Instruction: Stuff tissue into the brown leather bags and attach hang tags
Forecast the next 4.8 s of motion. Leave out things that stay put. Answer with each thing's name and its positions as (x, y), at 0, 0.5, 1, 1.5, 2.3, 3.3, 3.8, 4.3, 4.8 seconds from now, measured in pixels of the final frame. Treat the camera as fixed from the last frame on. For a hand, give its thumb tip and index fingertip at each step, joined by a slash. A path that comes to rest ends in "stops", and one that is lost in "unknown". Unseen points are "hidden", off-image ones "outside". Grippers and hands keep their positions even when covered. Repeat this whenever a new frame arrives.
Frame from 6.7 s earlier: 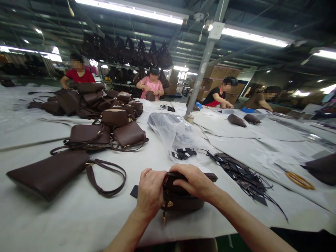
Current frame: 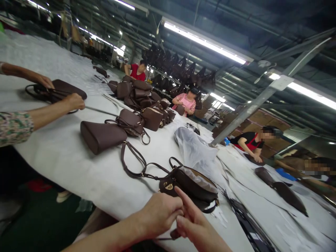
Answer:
brown leather bag with gold emblem: (190, 189) (179, 187) (181, 186) (181, 184) (181, 186) (182, 189) stops
black hang tag with string: (176, 233) (181, 169) hidden hidden hidden hidden hidden hidden (170, 158)
left hand: (180, 213)/(180, 222) (164, 167)/(167, 166) (166, 175)/(168, 177) (171, 166)/(172, 167) (169, 163)/(167, 166) (156, 169)/(161, 165) (156, 172)/(161, 170) (156, 170)/(157, 167) (153, 162)/(157, 161)
right hand: (178, 221)/(170, 196) (185, 179)/(190, 192) (183, 163)/(184, 169) (180, 163)/(183, 168) (175, 162)/(177, 166) (162, 163)/(164, 169) (161, 163)/(164, 168) (176, 168)/(168, 173) (178, 160)/(177, 158)

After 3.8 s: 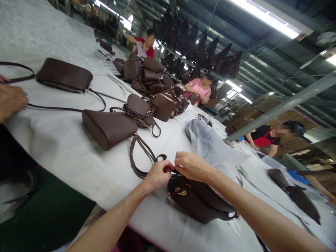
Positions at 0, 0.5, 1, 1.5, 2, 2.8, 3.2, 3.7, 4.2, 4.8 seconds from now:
brown leather bag with gold emblem: (200, 200) (200, 200) (200, 200) (200, 200) (200, 200) (202, 203) (205, 200) (207, 203) (207, 203) (226, 214)
black hang tag with string: hidden hidden (192, 162) (192, 164) (191, 165) (201, 187) outside hidden hidden hidden
left hand: (169, 175)/(176, 173) (171, 174)/(172, 171) (168, 165)/(172, 163) (177, 167)/(177, 159) (172, 161)/(172, 161) (165, 170)/(165, 156) (140, 194)/(145, 184) (167, 180)/(176, 170) (170, 148)/(168, 149) (207, 135)/(212, 134)
right hand: (177, 165)/(179, 170) (193, 170)/(182, 175) (199, 164)/(196, 160) (186, 172)/(184, 171) (181, 159)/(182, 163) (186, 168)/(184, 170) (199, 179)/(199, 177) (199, 180)/(198, 178) (199, 176)/(198, 174) (201, 173)/(198, 168)

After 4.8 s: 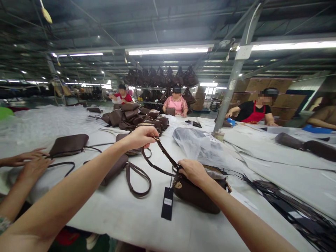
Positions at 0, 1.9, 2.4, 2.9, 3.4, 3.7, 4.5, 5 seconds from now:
brown leather bag with gold emblem: (198, 190) (197, 177) (199, 185) (198, 188) (196, 188) (194, 190) (186, 210) (184, 198)
left hand: (155, 142)/(158, 139) (188, 68)/(188, 74) (172, 100)/(177, 101) (202, 108)/(207, 112) (202, 128)/(204, 125) (188, 163)/(184, 167) (172, 151)/(177, 161) (160, 144)/(161, 148)
right hand: (181, 170)/(179, 167) (171, 105)/(172, 94) (302, 99)/(310, 95) (280, 173)/(265, 143) (222, 100)/(223, 110) (278, 79)/(276, 80) (236, 189)/(222, 163) (213, 194)/(211, 197)

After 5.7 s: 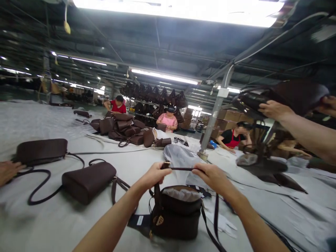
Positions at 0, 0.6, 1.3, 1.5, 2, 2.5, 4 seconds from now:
brown leather bag with gold emblem: (177, 213) (177, 214) (178, 210) (178, 209) (178, 209) (180, 205) (183, 206)
left hand: (175, 169)/(167, 169) (164, 155)/(161, 161) (188, 182)/(186, 175) (188, 175)/(181, 173) (191, 174)/(185, 176) (189, 184)/(187, 181) (181, 176)/(175, 177)
right hand: (192, 169)/(192, 174) (185, 188)/(179, 183) (190, 174)/(188, 172) (197, 177)/(196, 179) (189, 172)/(189, 174) (188, 171)/(187, 170) (252, 207)/(251, 202)

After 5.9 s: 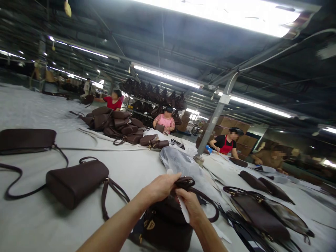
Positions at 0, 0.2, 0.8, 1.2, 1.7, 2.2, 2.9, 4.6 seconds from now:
brown leather bag with gold emblem: (167, 224) (167, 222) (168, 222) (168, 225) (171, 224) (170, 223) (172, 224) (182, 213)
white tissue paper strip: (183, 208) (183, 203) (177, 196) (177, 190) (178, 183) (178, 175) (181, 183) (183, 167)
left hand: (177, 188)/(186, 181) (177, 186)/(184, 173) (175, 177)/(179, 179) (173, 179)/(178, 180) (179, 185)/(181, 189) (179, 178)/(182, 186) (180, 182)/(184, 185) (188, 179)/(183, 186)
right hand: (174, 186)/(173, 193) (178, 178)/(174, 179) (173, 174)/(174, 178) (174, 192)/(173, 188) (184, 178)/(183, 181) (181, 177)/(183, 175) (181, 181)/(182, 174) (183, 162)/(180, 163)

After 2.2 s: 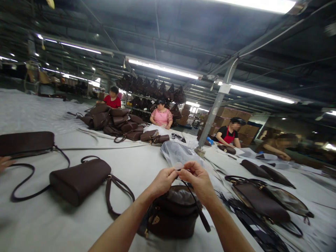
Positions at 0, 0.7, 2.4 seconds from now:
brown leather bag with gold emblem: (172, 215) (174, 216) (183, 205)
white tissue paper strip: (178, 169) (182, 176) (183, 161)
left hand: (179, 171)/(183, 179) (180, 175)/(185, 178) (188, 172)/(183, 179)
right hand: (180, 170)/(183, 168) (181, 174)/(182, 167) (182, 156)/(180, 157)

